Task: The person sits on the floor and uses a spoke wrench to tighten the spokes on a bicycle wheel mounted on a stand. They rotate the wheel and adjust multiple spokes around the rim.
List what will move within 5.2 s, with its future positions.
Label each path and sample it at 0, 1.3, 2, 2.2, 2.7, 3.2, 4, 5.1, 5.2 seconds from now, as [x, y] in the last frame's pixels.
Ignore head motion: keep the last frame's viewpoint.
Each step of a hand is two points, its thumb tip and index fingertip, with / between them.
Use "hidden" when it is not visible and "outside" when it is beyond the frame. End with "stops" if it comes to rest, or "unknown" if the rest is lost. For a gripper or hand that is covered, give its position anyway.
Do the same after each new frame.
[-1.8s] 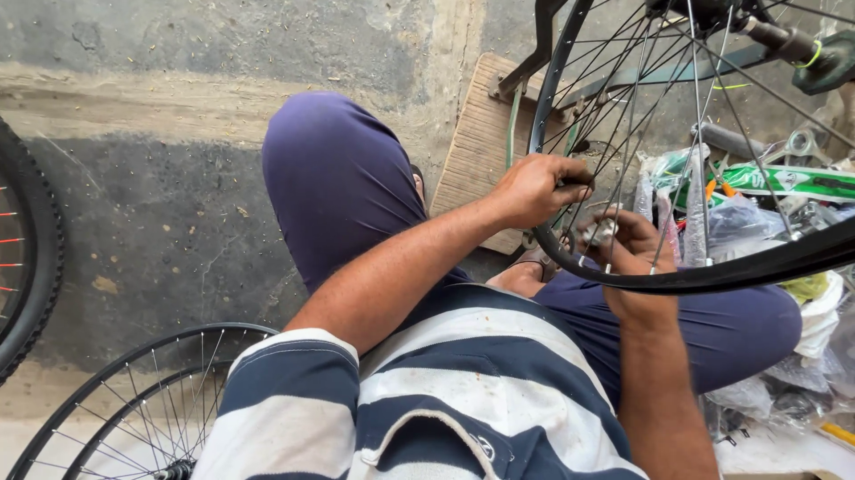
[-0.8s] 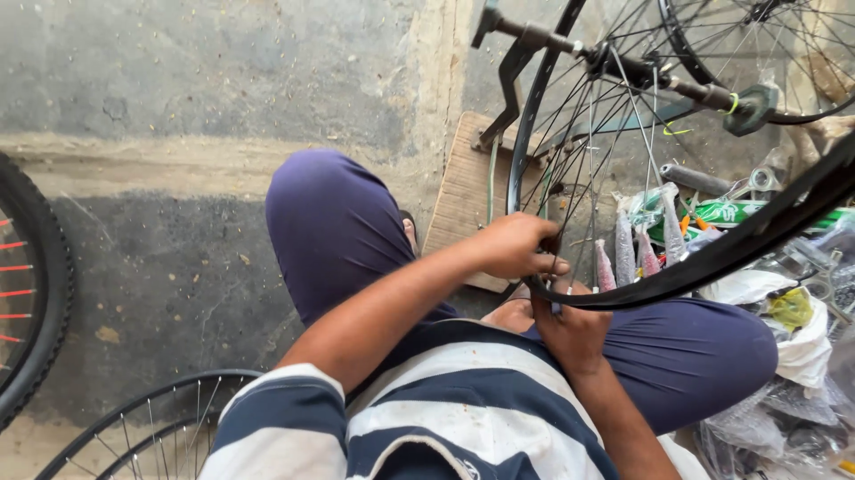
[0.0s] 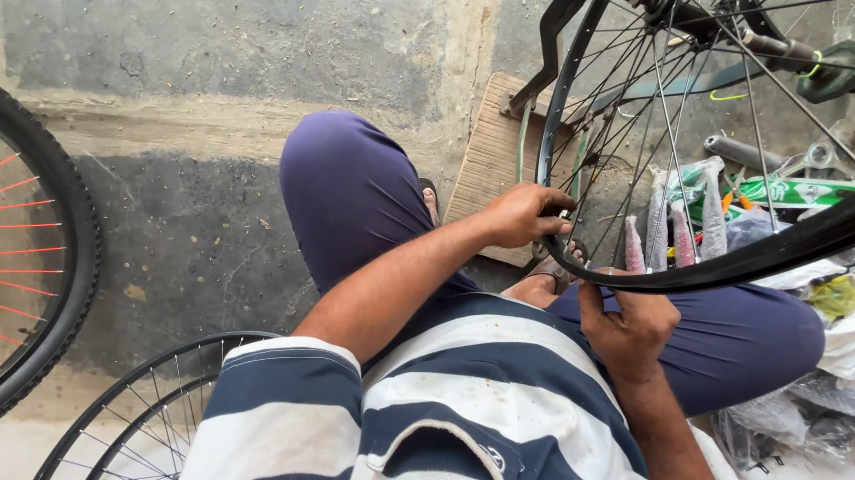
black spoked bicycle wheel without tire: [695, 27] [687, 24] [682, 35] [680, 39] [660, 35] [684, 29] [678, 43] [687, 24] [697, 25]
small round metal spoke wrench: [565, 216] [560, 217] [554, 219] [553, 225] [550, 235] [584, 194] [550, 221] [570, 236] [573, 239]
left hand: [565, 231]/[569, 206] [581, 171]/[572, 151] [581, 173]/[570, 135] [579, 172]/[570, 134] [568, 180]/[563, 145] [585, 306]/[590, 273] [556, 204]/[555, 196] [576, 238]/[578, 224] [576, 242]/[586, 235]
right hand: [587, 275]/[592, 269] [561, 220]/[556, 204] [556, 223]/[552, 210] [562, 226]/[547, 211] [550, 237]/[532, 222] [585, 191]/[582, 178] [559, 222]/[556, 202] [557, 254]/[565, 260] [564, 261]/[573, 272]

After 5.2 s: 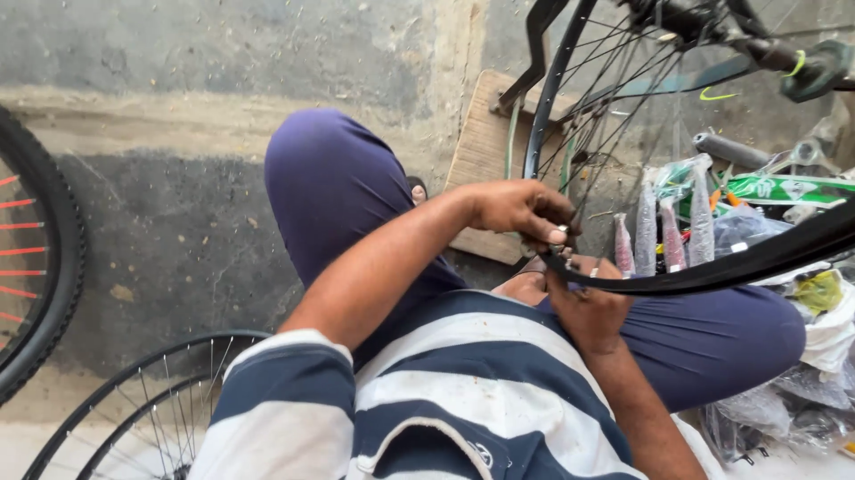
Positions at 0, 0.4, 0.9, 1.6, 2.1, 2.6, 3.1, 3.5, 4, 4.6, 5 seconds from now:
small round metal spoke wrench: [562, 237] [568, 246] [574, 256] [559, 229] hidden hidden hidden [587, 255] [549, 168] [565, 233] [567, 235]
left hand: [564, 240]/[575, 233] [586, 246]/[571, 213] [570, 254]/[568, 221] [582, 199]/[587, 186] [556, 219]/[561, 200] [596, 253]/[572, 220] [594, 265]/[577, 223] [586, 252]/[620, 250] [570, 178]/[570, 164] [565, 250]/[568, 226] [568, 246]/[579, 224]
right hand: [553, 259]/[562, 270] [552, 254]/[558, 268] [586, 251]/[583, 231] [556, 238]/[567, 215] [539, 255]/[544, 256] [558, 266]/[565, 273] [569, 274]/[573, 275] [583, 278]/[590, 271] [578, 278]/[587, 274] [594, 278]/[603, 277] [599, 277]/[608, 272]

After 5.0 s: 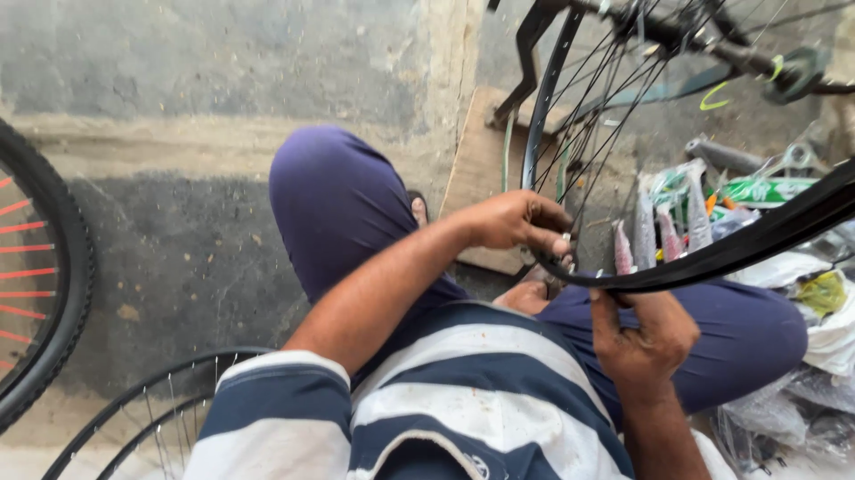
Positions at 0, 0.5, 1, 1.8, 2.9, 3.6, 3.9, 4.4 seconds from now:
black spoked bicycle wheel without tire: [663, 32] [659, 35] [661, 38] [663, 43] [636, 41] [636, 45] [626, 40] [633, 36]
small round metal spoke wrench: [565, 241] [573, 255] [546, 234] [543, 232] hidden hidden hidden [541, 249]
left hand: [567, 252]/[577, 231] [570, 246]/[598, 233] [564, 174]/[553, 157] [564, 199]/[564, 188] [562, 195]/[556, 152] [557, 177]/[552, 140] [567, 176]/[553, 138] [596, 159]/[578, 153]
right hand: [598, 280]/[606, 275] [616, 292]/[626, 286] [555, 242]/[549, 222] [535, 231]/[549, 221] [527, 229]/[534, 204] [515, 215]/[517, 199] [509, 208]/[528, 192] [563, 255]/[530, 228]

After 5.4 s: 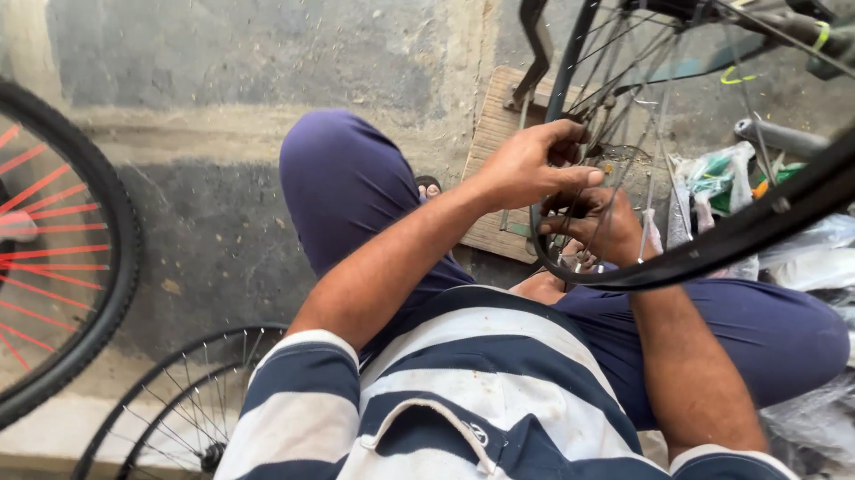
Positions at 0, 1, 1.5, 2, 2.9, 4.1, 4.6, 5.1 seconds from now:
black spoked bicycle wheel without tire: [681, 11] [692, 11] [693, 2] [699, 6] [696, 7] [679, 11] [640, 15] [646, 16]
small round metal spoke wrench: hidden [572, 218] [567, 216] [563, 211] [563, 218] hidden [541, 209] [543, 206]
left hand: [600, 178]/[581, 132] [601, 171]/[595, 113] [597, 170]/[592, 113] [599, 171]/[593, 114] [602, 168]/[590, 116] [590, 134]/[565, 99] [565, 176]/[557, 119] [575, 178]/[564, 123]
right hand: [547, 228]/[549, 210] [574, 215]/[571, 203] [558, 217]/[560, 207] [576, 216]/[567, 199] [542, 217]/[568, 215] [594, 205]/[592, 187] [532, 215]/[534, 197] [527, 219]/[536, 206]

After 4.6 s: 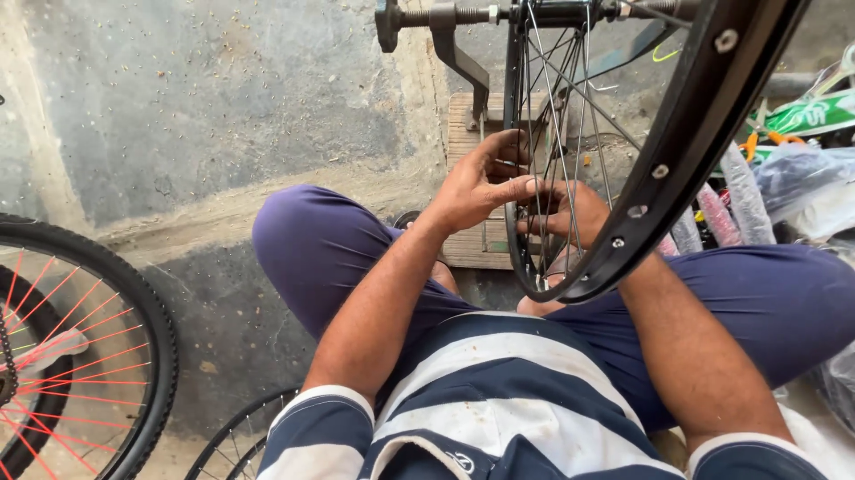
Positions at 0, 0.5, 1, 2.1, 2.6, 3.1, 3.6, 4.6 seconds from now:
black spoked bicycle wheel without tire: [561, 19] [566, 19] [563, 21] [566, 37] [563, 41] [570, 41] stops
small round metal spoke wrench: [526, 217] [527, 214] [528, 211] [564, 215] [561, 224] stops
left hand: [534, 184]/[517, 131] [543, 185]/[525, 132] [516, 176]/[513, 165] [519, 289]/[521, 264] [565, 334]/[545, 287] [520, 287]/[518, 266] [524, 292]/[521, 265] [522, 282]/[519, 266]
right hand: [519, 226]/[518, 207] [515, 230]/[523, 215] [531, 221]/[534, 208] [561, 212]/[562, 216] [558, 216]/[557, 229] [558, 219]/[554, 226] [561, 222]/[556, 229] [562, 204]/[565, 223]

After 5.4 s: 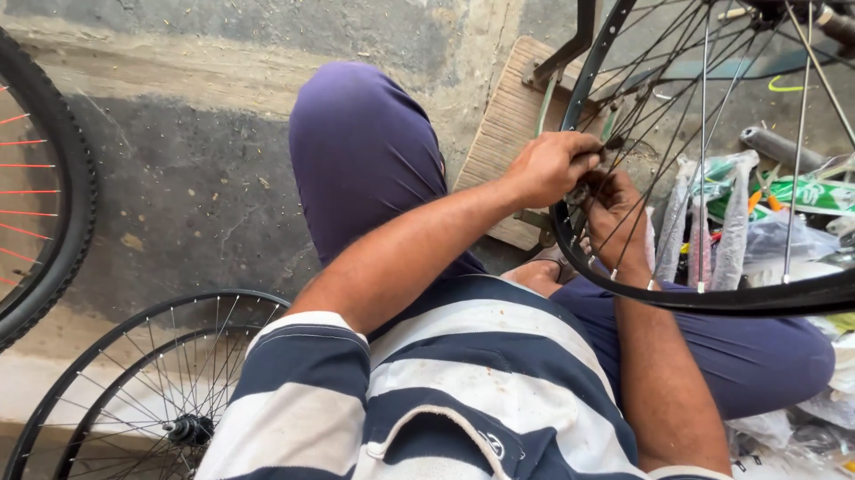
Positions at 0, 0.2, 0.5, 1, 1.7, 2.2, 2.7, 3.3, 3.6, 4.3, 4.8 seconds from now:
black spoked bicycle wheel without tire: [753, 13] [761, 12] [767, 6] [766, 12] [767, 8] outside outside outside outside [761, 7] [745, 19]
small round metal spoke wrench: [578, 195] [579, 193] [580, 202] [583, 213] [591, 227] [589, 225] [602, 241] [581, 221] [582, 223] [575, 183] [579, 219]
left hand: [597, 157]/[598, 146] [598, 159]/[601, 151] [607, 168]/[611, 160] [604, 194]/[606, 185] [594, 215]/[613, 198] [593, 230]/[585, 199] [592, 245]/[624, 235] [580, 232]/[603, 203] [581, 236]/[604, 213] [581, 195]/[585, 169] [582, 234]/[587, 204]
right hand: [581, 194]/[587, 173] [582, 190]/[588, 173] [587, 204]/[582, 189] [590, 215]/[590, 198] [605, 229]/[611, 210] [576, 254]/[579, 254] [611, 285]/[618, 273] [608, 283]/[620, 268] [607, 283]/[622, 269] [591, 277]/[603, 265] [577, 249]/[582, 248]

